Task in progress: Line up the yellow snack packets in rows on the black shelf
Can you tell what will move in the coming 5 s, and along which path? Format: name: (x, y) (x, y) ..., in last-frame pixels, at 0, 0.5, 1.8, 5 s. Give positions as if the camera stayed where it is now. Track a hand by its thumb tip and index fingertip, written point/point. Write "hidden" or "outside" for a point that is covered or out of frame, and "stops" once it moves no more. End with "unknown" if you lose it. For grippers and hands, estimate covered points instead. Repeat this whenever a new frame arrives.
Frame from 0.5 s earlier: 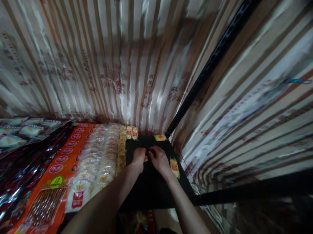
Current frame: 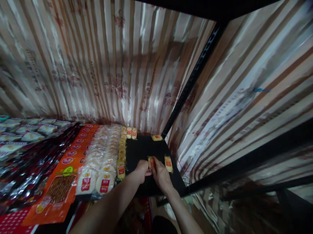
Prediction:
yellow snack packet: (152, 163) (147, 160) (140, 133) (138, 134)
left hand: (151, 164)/(152, 163) (145, 157)/(146, 158) (140, 141)/(139, 137) unknown
right hand: (153, 167)/(151, 159) (148, 164)/(148, 158) (141, 136)/(142, 134) unknown

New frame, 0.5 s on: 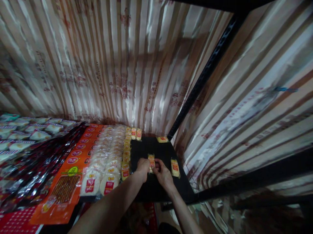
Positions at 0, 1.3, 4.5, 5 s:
yellow snack packet: (151, 162) (144, 134) stops
yellow snack packet: (175, 168) (175, 168) hidden (132, 137)
left hand: (150, 160)/(151, 161) (144, 142)/(143, 138) unknown
right hand: (152, 167)/(152, 161) (146, 137)/(146, 135) unknown

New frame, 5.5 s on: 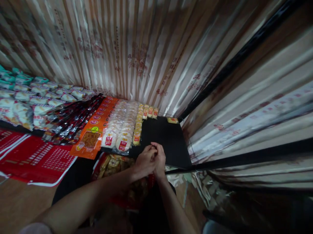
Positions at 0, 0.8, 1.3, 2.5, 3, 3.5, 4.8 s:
red basket of yellow snacks: (122, 182) (119, 186) (119, 185) (123, 184) (124, 188) (128, 188) (132, 191)
right hand: (154, 151)/(151, 145) (126, 194)/(125, 183) (128, 193)/(127, 182) (131, 193)/(129, 188) (135, 198)/(132, 191) (134, 198)/(134, 192) (138, 204)/(135, 197)

